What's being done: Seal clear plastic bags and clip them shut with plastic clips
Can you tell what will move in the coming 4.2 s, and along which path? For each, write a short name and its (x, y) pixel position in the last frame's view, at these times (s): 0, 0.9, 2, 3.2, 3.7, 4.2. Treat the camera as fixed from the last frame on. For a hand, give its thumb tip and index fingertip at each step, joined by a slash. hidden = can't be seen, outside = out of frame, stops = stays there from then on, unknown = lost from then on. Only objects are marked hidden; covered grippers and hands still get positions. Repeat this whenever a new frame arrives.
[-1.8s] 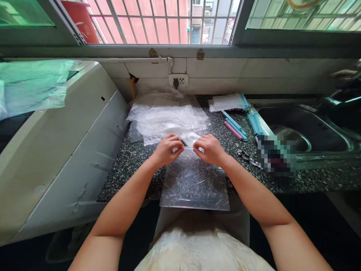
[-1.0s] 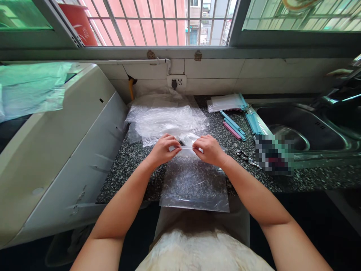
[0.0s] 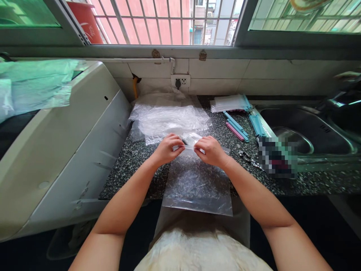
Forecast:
clear plastic zip bag: (198, 179) (197, 176) (198, 135) (198, 122) (194, 122) (196, 117)
left hand: (185, 147)/(183, 150) (180, 143)/(179, 146) (175, 136)/(173, 139) (173, 132)/(173, 132) (168, 130)/(166, 134) (167, 133)/(163, 137)
right hand: (194, 149)/(196, 152) (199, 146)/(199, 148) (227, 122)/(226, 125) (227, 120)/(227, 123) (225, 122)/(226, 126) (226, 122)/(227, 126)

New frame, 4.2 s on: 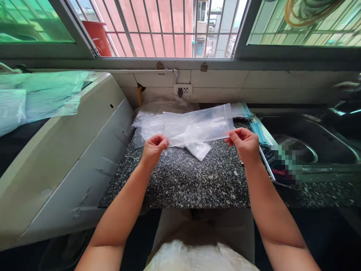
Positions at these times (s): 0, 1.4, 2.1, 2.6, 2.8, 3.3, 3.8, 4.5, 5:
clear plastic zip bag: (197, 126) (180, 173) (179, 177) (179, 177) (180, 177) (179, 176) (182, 178) (180, 176) (178, 172)
left hand: (169, 140)/(165, 144) (189, 137)/(183, 148) (189, 144)/(186, 148) (191, 146)/(188, 146) (191, 146)/(188, 145) (191, 144)/(187, 146) (194, 147)/(191, 147) (191, 145)/(187, 145) (185, 140)/(181, 142)
right hand: (227, 131)/(228, 135) (207, 154)/(211, 156) (205, 156)/(208, 158) (201, 155)/(204, 156) (201, 155)/(204, 157) (200, 155)/(205, 157) (199, 153)/(203, 156) (199, 152)/(202, 156) (201, 150)/(202, 148)

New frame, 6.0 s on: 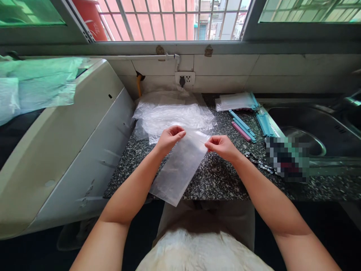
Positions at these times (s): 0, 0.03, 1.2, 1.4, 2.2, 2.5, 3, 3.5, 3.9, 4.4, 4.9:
clear plastic zip bag: (180, 166) (181, 166) (180, 166) (180, 166) (181, 169) (181, 170) (183, 173) (183, 173) (185, 174) (184, 173) (188, 169)
left hand: (189, 133)/(184, 134) (189, 133)/(184, 134) (189, 135)/(184, 137) (189, 135)/(185, 138) (194, 139)/(189, 142) (195, 139)/(189, 142) (197, 143)/(193, 146) (198, 144)/(194, 146) (199, 145)/(195, 148) (198, 143)/(195, 146) (201, 148)/(191, 151)
right hand: (204, 144)/(208, 149) (204, 144)/(208, 149) (203, 146)/(207, 150) (204, 147)/(209, 150) (203, 148)/(206, 153) (204, 150)/(207, 153) (201, 150)/(206, 154) (200, 151)/(205, 154) (201, 150)/(205, 153) (201, 148)/(205, 152) (205, 144)/(209, 148)

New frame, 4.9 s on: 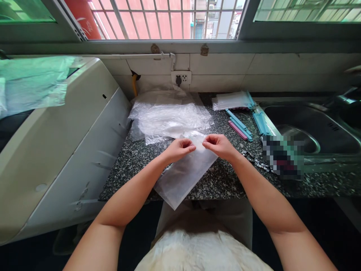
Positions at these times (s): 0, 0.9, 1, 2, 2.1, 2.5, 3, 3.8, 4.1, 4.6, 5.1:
clear plastic zip bag: (185, 169) (193, 157) (193, 157) (198, 145) (198, 145) (182, 164) (179, 170) (181, 170) (181, 169) (184, 186) (189, 182)
left hand: (197, 147)/(187, 151) (191, 143)/(185, 150) (190, 143)/(183, 149) (185, 136)/(178, 145) (184, 135)/(177, 144) (189, 139)/(185, 146) (193, 141)/(190, 144) (191, 137)/(183, 141) (189, 134)/(181, 139) (190, 150)/(189, 153) (191, 148)/(188, 152)
right hand: (202, 144)/(205, 147) (211, 134)/(213, 137) (212, 133)/(214, 136) (219, 126)/(222, 130) (219, 126)/(222, 130) (201, 140)/(205, 144) (195, 146)/(198, 149) (197, 145)/(201, 148) (199, 142)/(204, 145) (194, 152)/(197, 155) (193, 148)/(198, 150)

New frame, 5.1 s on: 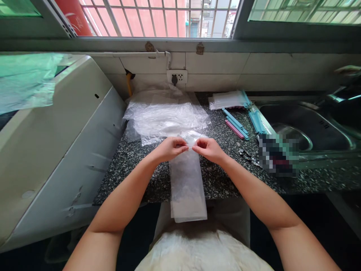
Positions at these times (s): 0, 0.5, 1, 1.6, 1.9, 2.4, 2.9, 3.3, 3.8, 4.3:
clear plastic zip bag: (187, 182) (189, 185) (192, 181) (193, 177) (193, 176) (194, 169) (191, 159) (189, 155) (188, 154) (186, 152)
left hand: (189, 148)/(186, 152) (188, 149)/(187, 153) (187, 147)/(186, 149) (185, 144)/(185, 147) (185, 144)/(184, 148) (183, 139)/(181, 143) (177, 134)/(176, 137) (173, 131)/(173, 133) (174, 130)/(172, 133) (170, 128)/(170, 131)

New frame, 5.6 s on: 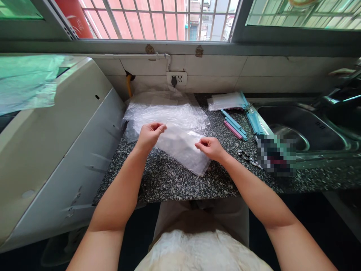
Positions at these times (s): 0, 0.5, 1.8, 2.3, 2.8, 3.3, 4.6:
clear plastic zip bag: (183, 148) (180, 143) (175, 137) (174, 138) (190, 174) (192, 178) (188, 180)
left hand: (166, 127)/(166, 129) (160, 124)/(161, 126) (153, 121)/(153, 122) (151, 121)/(152, 123) (182, 142)/(179, 147) (186, 147)/(183, 150) (184, 147)/(181, 150)
right hand: (194, 144)/(202, 150) (198, 141)/(202, 148) (201, 137)/(203, 142) (203, 139)/(205, 145) (194, 146)/(197, 150) (191, 150)/(196, 154) (194, 145)/(197, 148)

